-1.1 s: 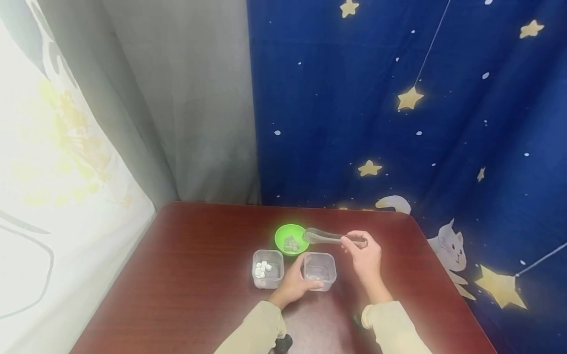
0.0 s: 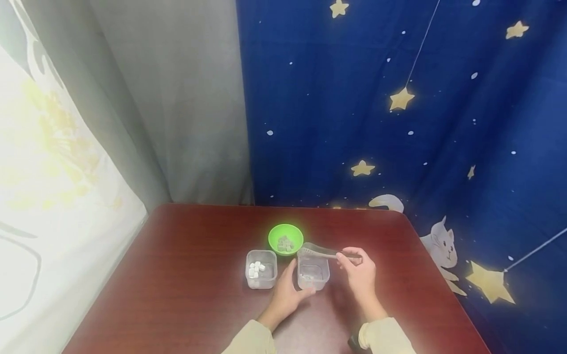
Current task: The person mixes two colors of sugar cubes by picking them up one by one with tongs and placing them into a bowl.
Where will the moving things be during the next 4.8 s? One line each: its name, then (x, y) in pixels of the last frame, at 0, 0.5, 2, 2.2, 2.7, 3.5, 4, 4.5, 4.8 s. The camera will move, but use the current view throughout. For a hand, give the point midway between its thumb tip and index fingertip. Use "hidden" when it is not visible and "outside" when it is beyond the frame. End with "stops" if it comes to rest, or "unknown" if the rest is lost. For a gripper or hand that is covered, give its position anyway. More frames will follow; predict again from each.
metal tongs: (330, 254) (323, 253) (306, 257) (299, 258) (290, 259) (279, 261) stops
left hand: (299, 274) (291, 288) (245, 290) (239, 282) (243, 270) (253, 264) stops
right hand: (335, 254) (332, 253) (313, 257) (307, 257) (295, 258) (282, 259) (278, 262) stops

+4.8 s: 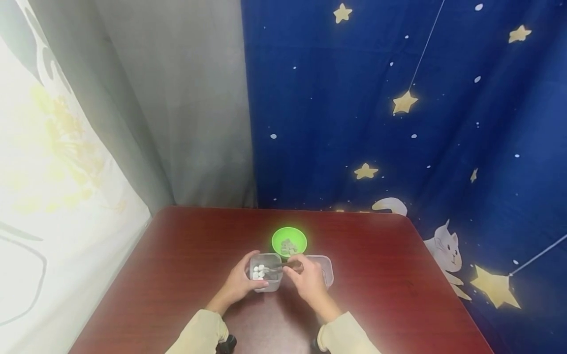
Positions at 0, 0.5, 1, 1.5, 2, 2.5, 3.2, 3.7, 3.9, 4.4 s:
metal tongs: (282, 267) (283, 264) (289, 256) (299, 244) (303, 243) (302, 245) (284, 261) (281, 266) stops
right hand: (280, 266) (284, 263) (290, 256) (301, 245) (307, 244) (305, 246) (285, 260) (282, 263) stops

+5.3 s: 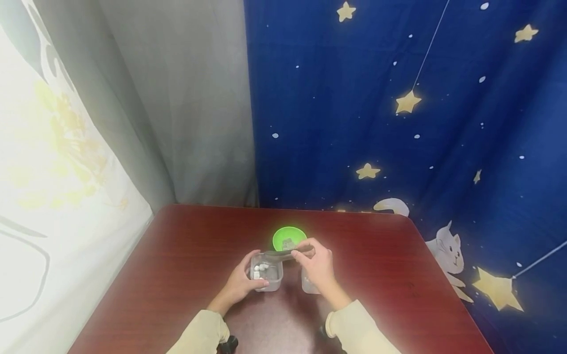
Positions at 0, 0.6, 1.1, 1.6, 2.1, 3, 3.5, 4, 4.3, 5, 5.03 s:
metal tongs: (285, 255) (284, 257) (280, 260) (277, 263) (278, 263) (288, 252) (296, 245) (303, 238) (304, 237) (304, 243) (304, 243)
white sugar cube: hidden hidden hidden hidden hidden (264, 254) (271, 247) (279, 240) (282, 237) hidden hidden
right hand: (289, 251) (287, 253) (281, 259) (277, 261) (278, 261) (290, 250) (299, 243) (306, 236) (308, 235) (309, 241) (308, 242)

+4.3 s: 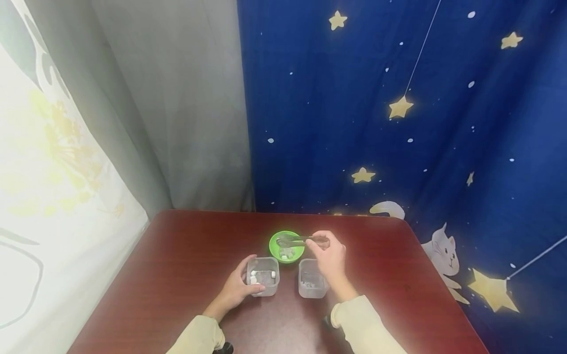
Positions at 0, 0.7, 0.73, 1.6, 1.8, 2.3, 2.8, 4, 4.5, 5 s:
metal tongs: (301, 241) (301, 247) (301, 247) (278, 274) (277, 274) (276, 274) (278, 274) (289, 253) (301, 239) (310, 232)
white sugar cube: hidden hidden hidden hidden hidden hidden hidden (264, 257) (275, 238) (283, 229)
right hand: (305, 239) (306, 245) (305, 246) (282, 269) (280, 270) (278, 272) (280, 271) (292, 252) (305, 238) (314, 232)

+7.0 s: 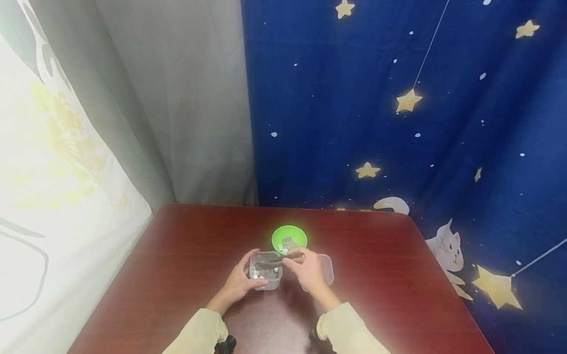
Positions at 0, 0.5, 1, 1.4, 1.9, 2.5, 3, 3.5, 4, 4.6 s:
metal tongs: (279, 261) (276, 262) (277, 262) (277, 261) (283, 257) (296, 245) (302, 232) (309, 225) (312, 226) (305, 235)
white sugar cube: hidden hidden hidden hidden (259, 262) (268, 249) (273, 233) (280, 225) (285, 226) hidden
right hand: (280, 259) (278, 258) (278, 257) (279, 256) (287, 251) (299, 241) (307, 228) (314, 222) (317, 224) (309, 232)

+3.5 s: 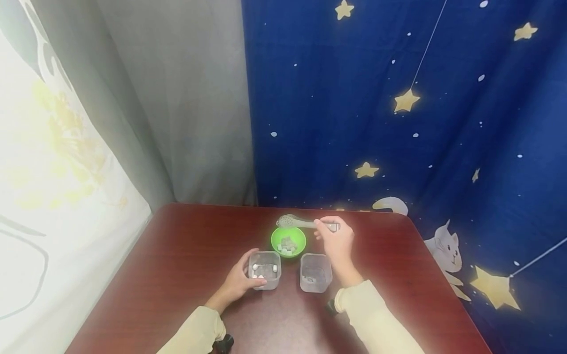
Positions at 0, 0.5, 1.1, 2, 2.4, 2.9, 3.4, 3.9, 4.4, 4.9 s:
metal tongs: (307, 224) (311, 225) (303, 234) (289, 250) (283, 256) (277, 261) (275, 263) (277, 260) (285, 256) (291, 254)
right hand: (313, 221) (315, 223) (308, 231) (291, 246) (284, 253) (277, 258) (274, 259) (277, 258) (287, 255) (296, 253)

